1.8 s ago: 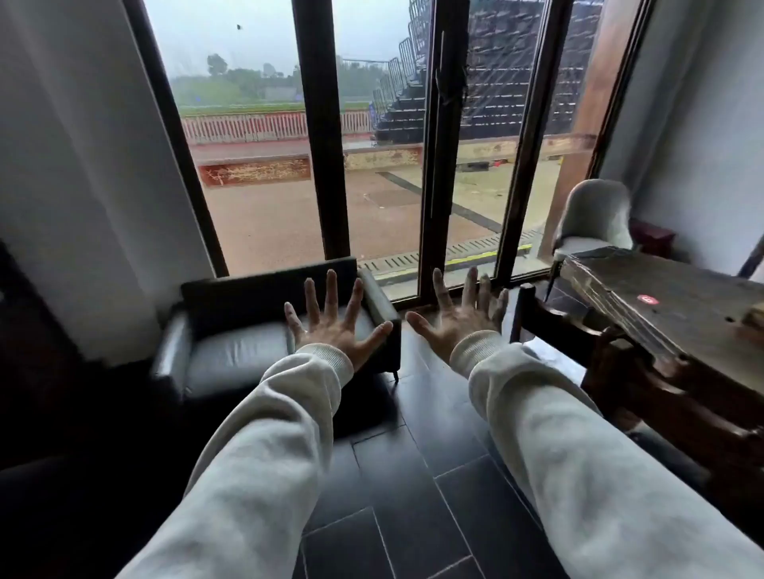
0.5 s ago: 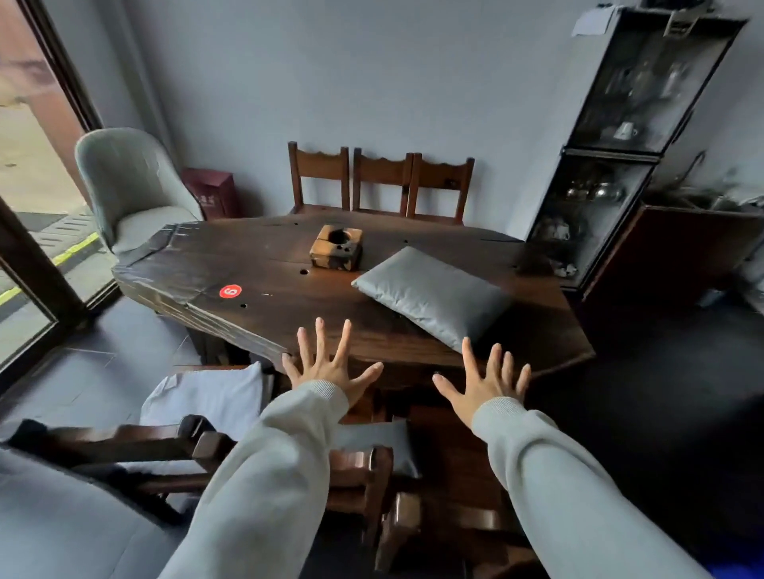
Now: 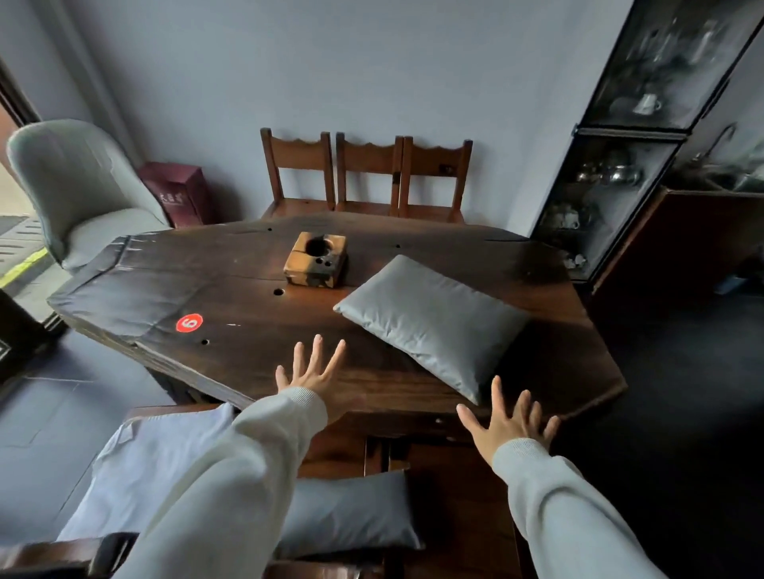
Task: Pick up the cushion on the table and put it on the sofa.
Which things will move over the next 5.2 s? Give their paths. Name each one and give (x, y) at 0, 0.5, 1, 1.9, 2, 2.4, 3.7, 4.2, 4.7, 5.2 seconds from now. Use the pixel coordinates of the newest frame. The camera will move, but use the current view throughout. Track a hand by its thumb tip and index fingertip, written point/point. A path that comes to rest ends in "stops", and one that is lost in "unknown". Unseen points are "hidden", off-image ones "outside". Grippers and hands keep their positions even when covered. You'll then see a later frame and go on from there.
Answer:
large gray cushion: (432, 322) (432, 322) (441, 325) (334, 366) (293, 371) outside hidden hidden hidden hidden
left hand: (364, 394)/(342, 339) (399, 309)/(388, 284) (403, 279)/(381, 272) (273, 324)/(239, 340) (215, 336)/(184, 353) outside unknown
right hand: (463, 402)/(500, 377) (460, 329)/(492, 327) (455, 333)/(492, 337) (396, 342)/(407, 366) (358, 346)/(373, 366) outside/(84, 462) unknown

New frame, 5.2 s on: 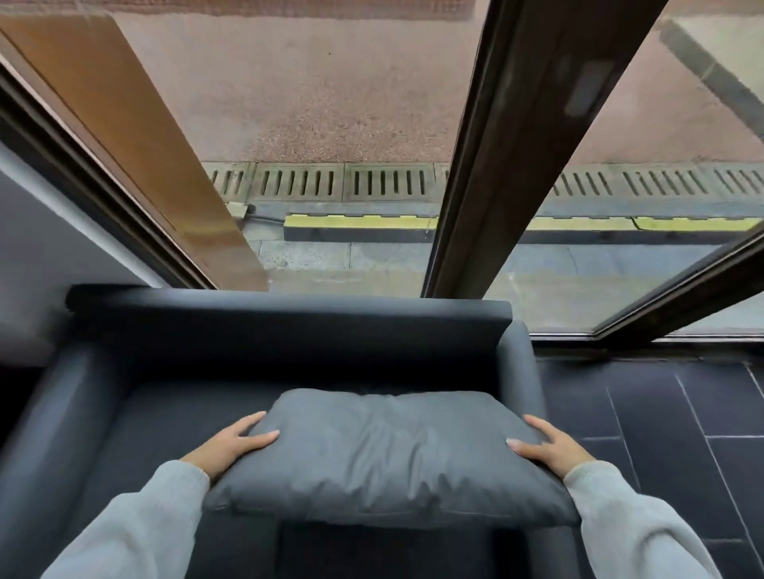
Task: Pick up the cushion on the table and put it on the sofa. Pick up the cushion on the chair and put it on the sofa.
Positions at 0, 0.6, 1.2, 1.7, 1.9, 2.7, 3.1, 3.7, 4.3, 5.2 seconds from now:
large gray cushion: (392, 456) (393, 345) (397, 351) stops
left hand: (281, 434)/(277, 412) (284, 331)/(286, 326) (311, 330)/(293, 322) (341, 349)/(309, 314) (441, 378)/(424, 319) unknown
right hand: (506, 448)/(518, 419) (506, 330)/(501, 329) (494, 334)/(500, 341) (499, 355)/(543, 336) (586, 404)/(633, 376) unknown

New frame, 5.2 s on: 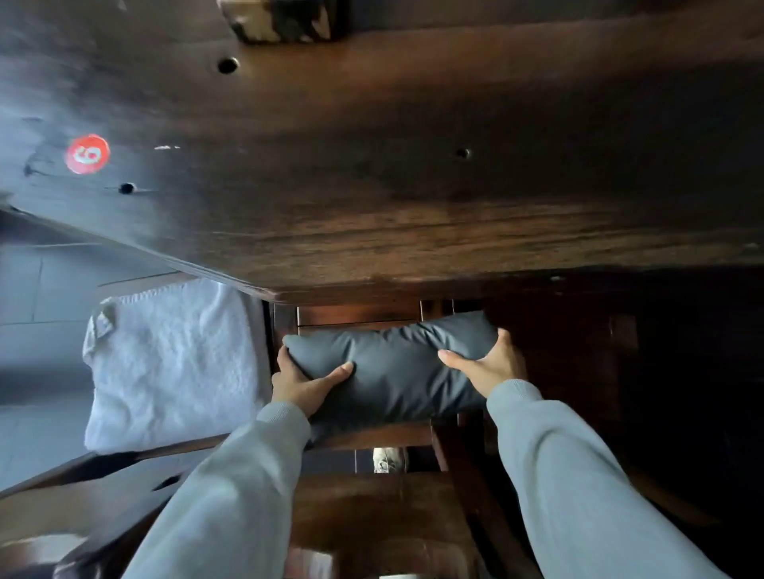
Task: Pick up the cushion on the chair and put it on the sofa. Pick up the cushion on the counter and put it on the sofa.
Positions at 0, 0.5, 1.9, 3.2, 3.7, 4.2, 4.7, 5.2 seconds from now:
small oblong gray cushion: (392, 372) (98, 442) outside outside outside outside outside hidden
left hand: (353, 365)/(291, 346) outside unknown
right hand: (441, 355)/(495, 333) (165, 453)/(288, 329) unknown

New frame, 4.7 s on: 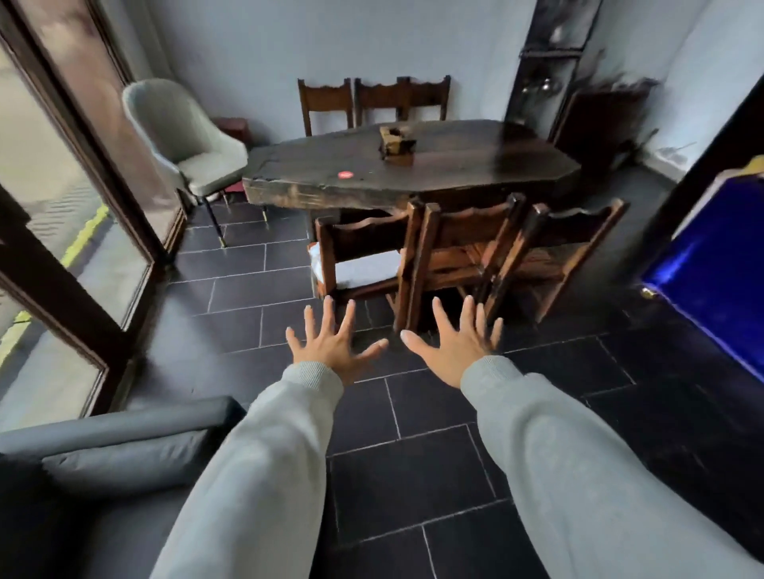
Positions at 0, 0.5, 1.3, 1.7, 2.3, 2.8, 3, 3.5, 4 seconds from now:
left hand: (386, 340)/(352, 299) outside outside outside outside outside outside outside outside
right hand: (405, 330)/(437, 297) outside outside outside outside outside outside outside outside

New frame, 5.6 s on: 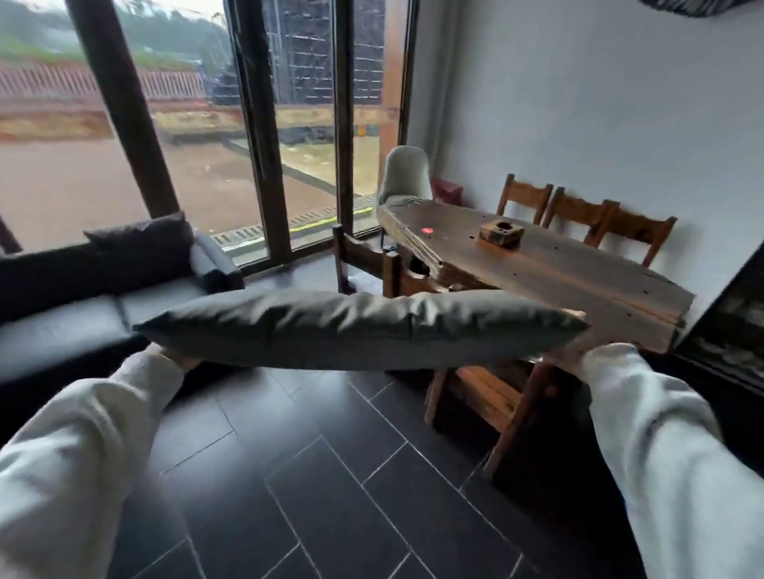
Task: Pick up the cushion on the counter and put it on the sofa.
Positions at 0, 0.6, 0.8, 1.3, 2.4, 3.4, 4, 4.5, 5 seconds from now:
large gray cushion: hidden (188, 258) (163, 257) (69, 239) outside outside (11, 245) stops

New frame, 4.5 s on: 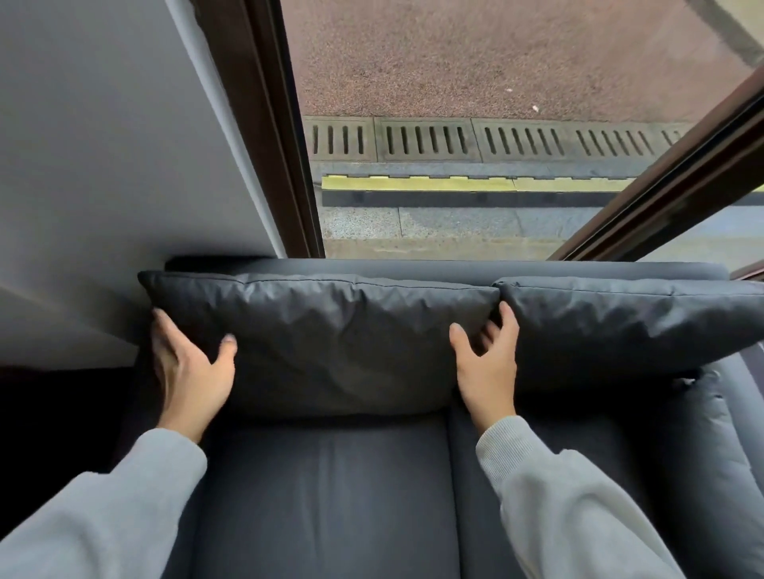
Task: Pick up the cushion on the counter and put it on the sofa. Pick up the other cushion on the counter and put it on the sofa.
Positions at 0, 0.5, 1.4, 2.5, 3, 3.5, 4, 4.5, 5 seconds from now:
large gray cushion: (328, 343) (323, 330) outside hidden hidden hidden hidden hidden hidden
left hand: (235, 336)/(165, 308) (274, 337)/(263, 272) outside unknown
right hand: (452, 326)/(496, 301) (407, 343)/(428, 279) outside unknown

